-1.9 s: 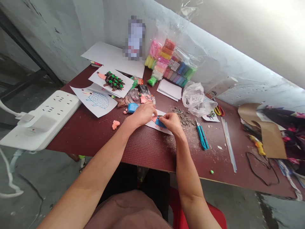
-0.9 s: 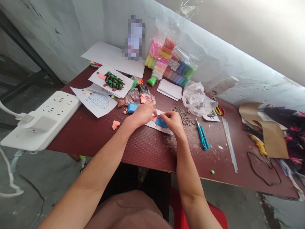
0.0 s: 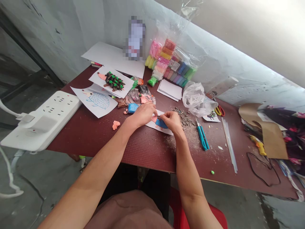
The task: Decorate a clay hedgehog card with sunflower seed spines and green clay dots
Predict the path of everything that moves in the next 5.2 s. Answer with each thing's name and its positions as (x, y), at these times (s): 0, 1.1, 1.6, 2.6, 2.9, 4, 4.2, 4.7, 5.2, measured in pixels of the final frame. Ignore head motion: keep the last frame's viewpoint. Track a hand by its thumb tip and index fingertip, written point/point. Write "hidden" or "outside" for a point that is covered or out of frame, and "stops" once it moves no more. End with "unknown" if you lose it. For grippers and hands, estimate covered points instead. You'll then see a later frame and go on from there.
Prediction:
dark sunflower seed: hidden hidden hidden hidden hidden (172, 113) (174, 111) (162, 119) (161, 119)
right hand: (161, 116)/(162, 120) (161, 114)/(161, 119) (161, 115)/(162, 120) (176, 115)/(173, 113) (178, 114)/(174, 113) (173, 114)/(172, 114) (175, 112)/(173, 112) (164, 122)/(162, 122) (163, 121)/(161, 121)

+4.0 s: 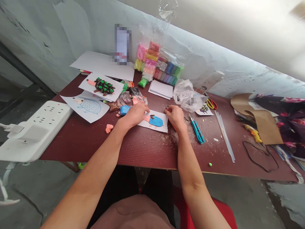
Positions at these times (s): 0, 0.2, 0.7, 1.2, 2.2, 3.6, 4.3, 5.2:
dark sunflower seed: (165, 111) (167, 109) (156, 118) (155, 118) (156, 117) (152, 118) stops
left hand: (144, 112)/(150, 113) (144, 112)/(150, 113) (144, 112)/(150, 113) (144, 112)/(150, 114) (144, 112)/(150, 113) (146, 117)/(150, 116) stops
right hand: (167, 111)/(166, 112) (168, 110)/(167, 110) (157, 120)/(155, 120) (157, 119)/(155, 120) (157, 116)/(155, 116) (154, 119)/(153, 120) (154, 119)/(153, 121) (171, 110)/(168, 110)

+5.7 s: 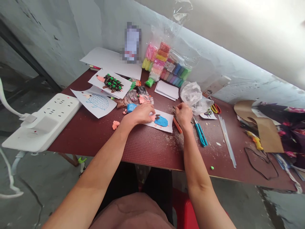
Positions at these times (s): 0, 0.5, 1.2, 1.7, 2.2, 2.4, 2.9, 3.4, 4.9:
dark sunflower seed: (175, 107) (161, 121) (157, 120) (157, 120) (156, 120) (156, 120) (156, 120) (156, 120) hidden
dark sunflower seed: hidden hidden hidden hidden hidden hidden (173, 118) (166, 119) (157, 122)
right hand: (176, 108)/(175, 108) (162, 121)/(161, 122) (159, 120)/(159, 125) (158, 120)/(159, 125) (163, 118)/(163, 123) (177, 118)/(176, 119) (178, 119)/(177, 121) (167, 119)/(167, 121) (158, 122)/(158, 127)

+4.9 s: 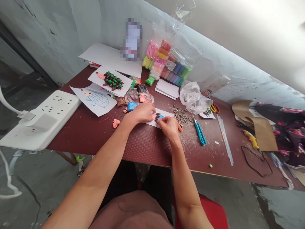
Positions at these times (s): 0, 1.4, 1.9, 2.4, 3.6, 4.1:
dark sunflower seed: hidden (168, 110) (161, 114) stops
right hand: (159, 121)/(159, 126) (170, 111)/(167, 110) (163, 114)/(162, 117) (162, 115)/(163, 119) (166, 111)/(164, 116) (180, 113)/(178, 112)

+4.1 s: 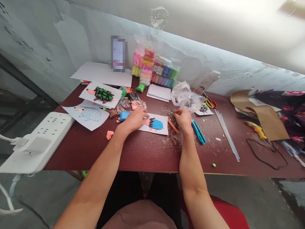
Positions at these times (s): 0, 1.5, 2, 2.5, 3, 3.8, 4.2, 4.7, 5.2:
dark sunflower seed: hidden hidden hidden hidden hidden hidden hidden (171, 112) (159, 121)
right hand: (175, 114)/(173, 114) (160, 119)/(160, 118) (159, 120)/(158, 121) (159, 119)/(159, 124) (157, 120)/(158, 124) (157, 119)/(159, 123) (174, 115)/(172, 115) (172, 113)/(171, 114) (162, 122)/(163, 123)

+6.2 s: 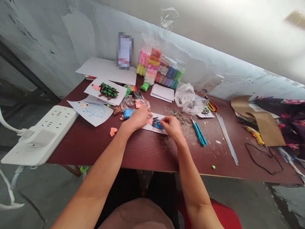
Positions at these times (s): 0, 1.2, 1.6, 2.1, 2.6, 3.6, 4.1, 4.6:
dark sunflower seed: hidden hidden hidden hidden (173, 117) (160, 124) stops
right hand: (161, 122)/(159, 124) (160, 121)/(160, 126) (160, 121)/(160, 126) (164, 119)/(162, 124) (175, 119)/(174, 118) (162, 123)/(162, 126) (160, 123)/(160, 128) (159, 123)/(160, 128)

